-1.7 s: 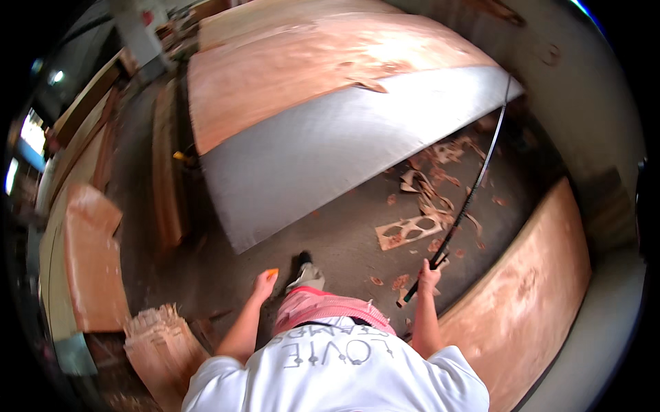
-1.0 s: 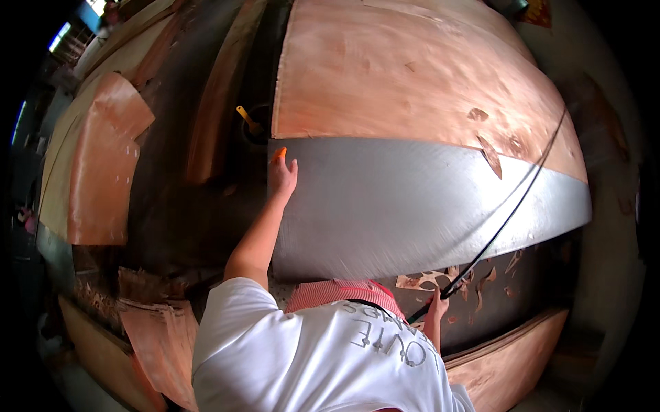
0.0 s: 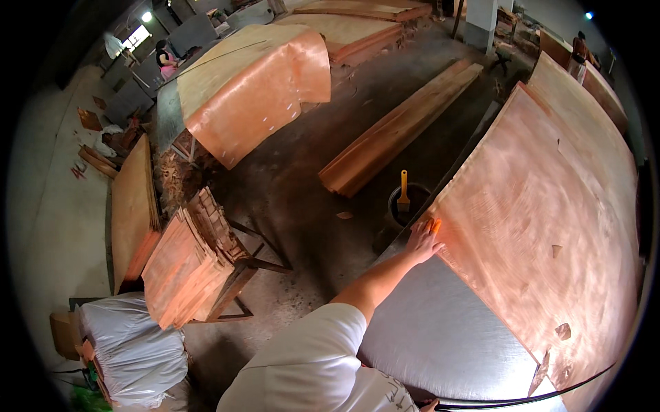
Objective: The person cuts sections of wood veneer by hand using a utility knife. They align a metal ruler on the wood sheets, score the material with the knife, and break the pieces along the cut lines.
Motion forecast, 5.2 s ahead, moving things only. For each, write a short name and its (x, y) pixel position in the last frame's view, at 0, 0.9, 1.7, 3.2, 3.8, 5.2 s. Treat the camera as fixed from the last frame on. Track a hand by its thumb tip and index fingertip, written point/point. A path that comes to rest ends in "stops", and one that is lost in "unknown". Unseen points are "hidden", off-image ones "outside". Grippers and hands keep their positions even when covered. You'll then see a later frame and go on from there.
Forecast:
long black rod with green tip: (536, 398) (529, 400) (525, 402) (505, 369) (547, 298) (547, 298)
black utility knife: (443, 408) (436, 408) (435, 409) (429, 374) (418, 378) hidden
large wood veneer sheet: (536, 227) (536, 233) (535, 234) (525, 299) (511, 324) (537, 370)
left hand: (441, 244)/(435, 220) (441, 212)/(433, 196) (435, 208)/(428, 199) (409, 346)/(410, 341) (429, 288)/(436, 274) (375, 347)/(374, 330)
right hand: (443, 388)/(434, 392) (440, 390)/(432, 394) (436, 394)/(429, 397) (441, 366)/(442, 359) (414, 378)/(420, 374) unknown

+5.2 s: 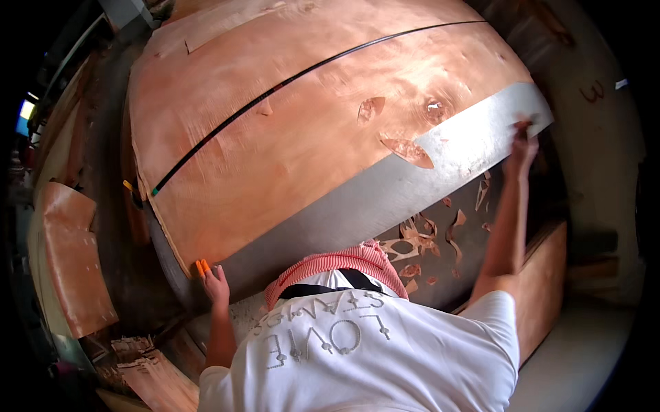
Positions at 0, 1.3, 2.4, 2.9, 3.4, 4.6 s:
black utility knife: (523, 126) hidden hidden hidden hidden (299, 255)
large wood veneer sheet: (299, 108) (296, 84) stops
left hand: (220, 266)/(204, 260) (270, 255)/(255, 244) (281, 254)/(268, 244) (281, 258)/(269, 248) (279, 262)/(267, 252) (233, 265)/(231, 257)
right hand: (523, 124)/(518, 119) (550, 108)/(550, 108) (529, 102)/(530, 100) (530, 99)/(533, 95) (539, 86)/(542, 83) (289, 251)/(287, 250)

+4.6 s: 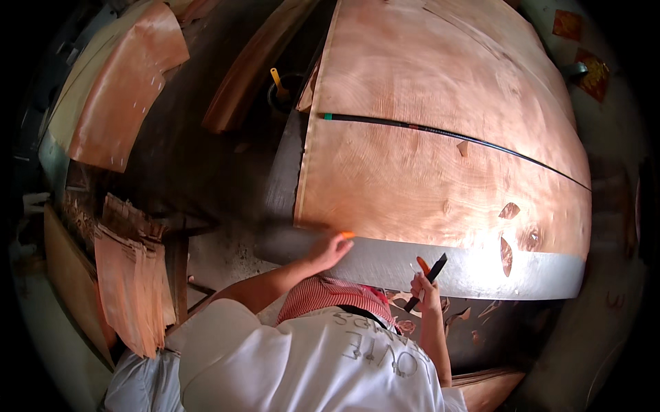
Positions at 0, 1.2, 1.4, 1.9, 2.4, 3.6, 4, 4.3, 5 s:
black utility knife: (427, 281) (295, 188) (262, 157) (225, 99) (257, 44) (350, 34) (365, 31) (369, 53) (355, 54)
small white tape piece: hidden hidden hidden (208, 95) (242, 38) (344, 21) (344, 20) (343, 14) (343, 14)
small white tape piece: hidden hidden hidden hidden hidden hidden hidden (364, 50) (348, 50)
left hand: (351, 247)/(348, 237) (190, 140)/(236, 149) (189, 142)/(206, 151) (209, 106)/(217, 112) (240, 38)/(243, 37) (328, 31)/(344, 22) (328, 33)/(344, 24) (327, 23)/(342, 17) (328, 40)/(345, 36)
right hand: (421, 274)/(417, 271) (301, 178)/(299, 184) (264, 149)/(262, 148) (214, 99)/(215, 100) (246, 46)/(248, 49) (342, 31)/(343, 36) (362, 33)/(363, 36) (363, 51)/(364, 52) (349, 52)/(352, 55)

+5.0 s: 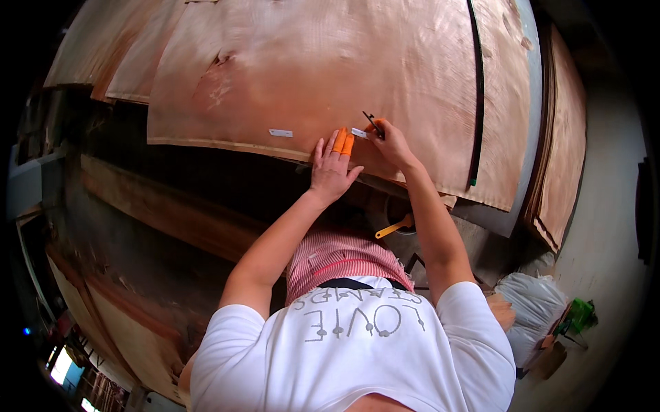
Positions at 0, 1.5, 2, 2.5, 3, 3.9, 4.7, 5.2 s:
black utility knife: (375, 127) hidden (387, 299) (381, 310) (410, 319) (476, 293) (530, 243) (536, 192)
narrow veneer offcut strip: hidden outside outside (324, 3) (485, 132) (534, 182) (530, 179) (530, 175)
left hand: (360, 166)/(349, 137) (229, 16)/(215, 4) outside (327, 41)/(318, 41) (455, 175)/(453, 169) (494, 209)/(492, 207) (496, 201)/(491, 186) (498, 198)/(492, 189)
right hand: (369, 134)/(371, 129) (377, 286)/(373, 282) (378, 299)/(371, 304) (375, 305)/(370, 307) (406, 319)/(403, 319) (473, 293)/(470, 294) (527, 245)/(526, 246) (535, 197)/(533, 195)

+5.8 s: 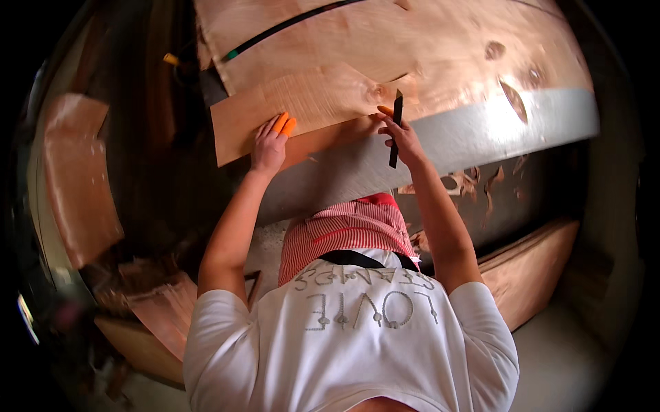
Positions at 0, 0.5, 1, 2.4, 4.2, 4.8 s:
black utility knife: (396, 128) (363, 130) (360, 130) (355, 147) (349, 138) (331, 148)
narrow veneer offcut strip: (304, 108) (283, 134) stops
left hand: (283, 136)/(290, 125) (252, 175)/(254, 161) (299, 181)/(282, 158) (291, 163)/(283, 150) (301, 158)/(286, 149) (301, 157)/(285, 145)
right hand: (387, 118)/(380, 111) (350, 135)/(352, 139) (353, 138)/(354, 138) (347, 158)/(351, 140) (370, 142)/(346, 135) (335, 158)/(329, 141)

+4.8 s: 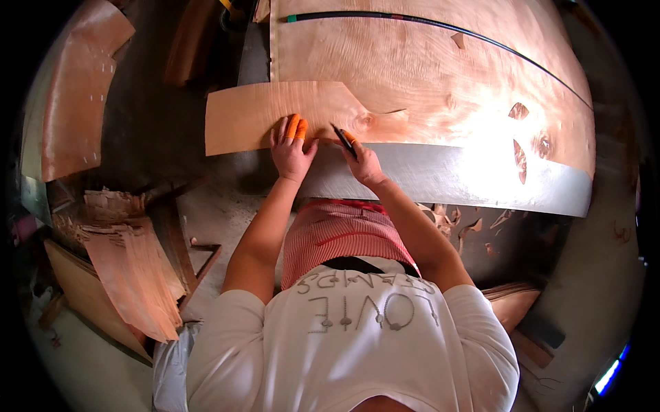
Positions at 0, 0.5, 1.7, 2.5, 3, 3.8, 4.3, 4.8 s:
black utility knife: (345, 142) (329, 152) (421, 197) (422, 255) (384, 158) (332, 123) (323, 118) (345, 124)
narrow veneer offcut strip: (304, 115) (304, 114) (300, 89) stops
small white tape piece: hidden hidden hidden hidden (365, 168) (319, 138) hidden hidden
left hand: (314, 140)/(304, 123) (292, 122)/(293, 102) (318, 168)/(317, 143) (316, 167)/(317, 142) (319, 165)/(317, 141) (320, 165)/(305, 138) (327, 169)/(318, 138) (329, 168)/(324, 140)
right hand: (346, 153)/(346, 135) (341, 166)/(336, 146) (415, 206)/(408, 205) (417, 270)/(416, 260) (376, 173)/(375, 163) (329, 139)/(331, 130) (337, 117)/(335, 112) (344, 134)/(349, 125)

